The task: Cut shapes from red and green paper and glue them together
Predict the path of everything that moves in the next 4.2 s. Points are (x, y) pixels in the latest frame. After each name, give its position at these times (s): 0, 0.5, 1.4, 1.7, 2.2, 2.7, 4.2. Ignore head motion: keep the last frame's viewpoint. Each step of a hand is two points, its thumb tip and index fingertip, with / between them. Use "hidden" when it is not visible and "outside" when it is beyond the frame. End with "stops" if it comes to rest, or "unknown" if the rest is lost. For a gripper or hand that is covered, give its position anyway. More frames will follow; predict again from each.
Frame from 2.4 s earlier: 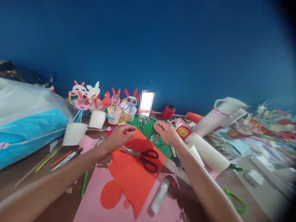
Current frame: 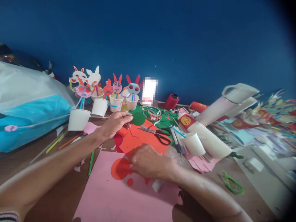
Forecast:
green paper circle: (138, 117) (138, 117) (141, 123) (142, 124) (144, 125) (146, 126) (147, 126)
large red paper sheet: (141, 140) (141, 141) (143, 152) stops
left hand: (134, 117)/(134, 120) (135, 119)/(134, 121) (139, 124)/(139, 127) (140, 126)/(141, 128) (142, 127)/(143, 128) (143, 129)/(144, 128) (143, 129)/(143, 130)
right hand: (132, 169)/(137, 166) (132, 173)/(135, 170) (147, 122)/(143, 123) (146, 123)/(144, 124) (146, 124)/(145, 122) (146, 124)/(146, 115) (146, 125)/(145, 117)

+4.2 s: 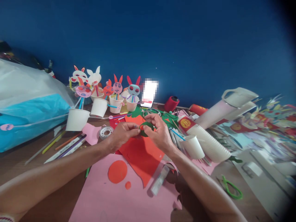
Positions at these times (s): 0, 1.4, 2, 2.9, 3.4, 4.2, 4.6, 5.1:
green paper circle: (147, 128) (145, 129) (144, 126) (145, 126) (145, 128) (142, 135) (137, 119) (116, 97)
small red paper circle: hidden hidden (140, 127) (141, 128) (140, 130) (136, 126) (134, 124) (118, 102)
left hand: (142, 130)/(143, 132) (140, 130)/(138, 133) (140, 128)/(138, 130) (139, 129)/(140, 130) (140, 130)/(140, 132) (138, 141)/(135, 144) (136, 124)/(134, 126) (119, 103)/(118, 106)
right hand: (146, 126)/(145, 119) (144, 128)/(143, 119) (142, 126)/(142, 127) (144, 126)/(144, 127) (143, 128)/(143, 130) (143, 138)/(141, 140) (152, 119)/(150, 119) (163, 137)/(159, 133)

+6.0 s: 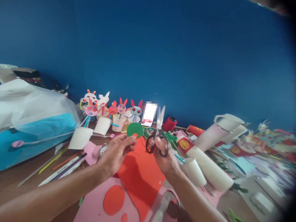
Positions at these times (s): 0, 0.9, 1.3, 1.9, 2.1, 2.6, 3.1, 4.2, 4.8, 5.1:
black-handled scissors: (158, 132) (156, 137) (157, 137) (153, 137) (150, 138) (139, 149) stops
green paper circle: (135, 130) (141, 140) (143, 141) (139, 142) (133, 132) (130, 130) stops
small red paper circle: (135, 136) (142, 146) (143, 147) (138, 140) (136, 138) (134, 135) stops
left hand: (135, 137)/(133, 141) (142, 148)/(143, 150) (143, 147)/(142, 151) (142, 147)/(143, 147) (138, 138)/(137, 140) (134, 136)/(133, 136) (134, 136)/(134, 136) stops
right hand: (157, 139)/(154, 137) (147, 146)/(151, 140) (146, 148)/(150, 140) (143, 149)/(148, 140) (146, 147)/(146, 141) (138, 161)/(134, 152) (137, 160)/(134, 153) (136, 163)/(134, 154) stops

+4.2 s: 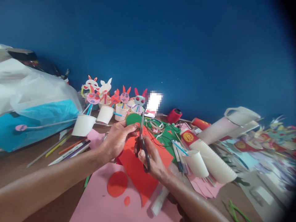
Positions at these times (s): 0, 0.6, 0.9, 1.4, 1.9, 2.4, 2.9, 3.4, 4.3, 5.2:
right hand: (139, 152)/(137, 144) (138, 152)/(137, 143) (138, 152)/(137, 144) (138, 151)/(137, 144) (139, 151)/(138, 144) (140, 151)/(139, 144) (141, 150)/(139, 144) (143, 150)/(140, 143) (145, 151)/(141, 144) (145, 152)/(141, 144)

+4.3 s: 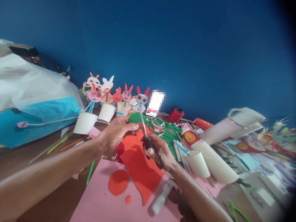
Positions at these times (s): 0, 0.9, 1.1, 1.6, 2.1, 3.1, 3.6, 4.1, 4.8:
black-handled scissors: (147, 138) (147, 139) (147, 139) (148, 139) (151, 145) (150, 158) (150, 158) (150, 158) (147, 153)
green paper circle: (136, 118) (137, 119) (137, 120) (138, 121) (126, 105) (143, 140) (148, 136) (147, 135) (134, 112)
small red paper circle: hidden hidden hidden hidden (128, 111) (141, 133) (146, 143) (141, 132) (134, 117)
left hand: (141, 126)/(140, 127) (139, 128)/(142, 128) (139, 128)/(142, 128) (140, 130)/(141, 130) (130, 111)/(129, 111) (144, 148)/(145, 151) (144, 145)/(146, 146) (148, 141)/(146, 144) (134, 118)/(133, 120)
right hand: (147, 150)/(143, 143) (148, 152)/(143, 143) (147, 152)/(143, 144) (151, 154)/(147, 144) (155, 159)/(150, 145) (144, 145)/(145, 146) (148, 140)/(146, 142) (148, 138)/(147, 140) (156, 160)/(151, 150)

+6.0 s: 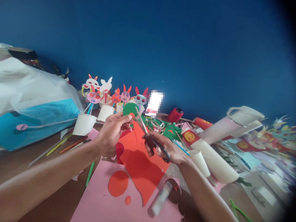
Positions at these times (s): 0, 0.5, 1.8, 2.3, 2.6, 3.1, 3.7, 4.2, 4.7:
black-handled scissors: (148, 136) (147, 135) (147, 136) (148, 137) (148, 137) (148, 138) (147, 138) (154, 146) (161, 128)
green paper circle: (131, 110) (139, 119) (139, 120) (140, 122) (139, 122) (140, 124) (140, 124) (136, 118) (145, 143)
small red paper circle: (131, 115) (139, 125) (138, 125) (138, 127) (138, 128) hidden hidden (135, 123) (142, 147)
left hand: (133, 117)/(131, 119) (139, 126)/(140, 126) (138, 125)/(141, 126) (138, 129)/(140, 131) (138, 128)/(139, 131) (138, 130)/(138, 134) (137, 130)/(136, 135) (136, 125)/(135, 128) (142, 147)/(141, 150)
right hand: (157, 151)/(145, 141) (154, 150)/(144, 139) (153, 150)/(144, 138) (155, 152)/(144, 139) (155, 152)/(144, 140) (155, 153)/(145, 141) (153, 153)/(144, 141) (164, 164)/(155, 147) (154, 141)/(154, 132)

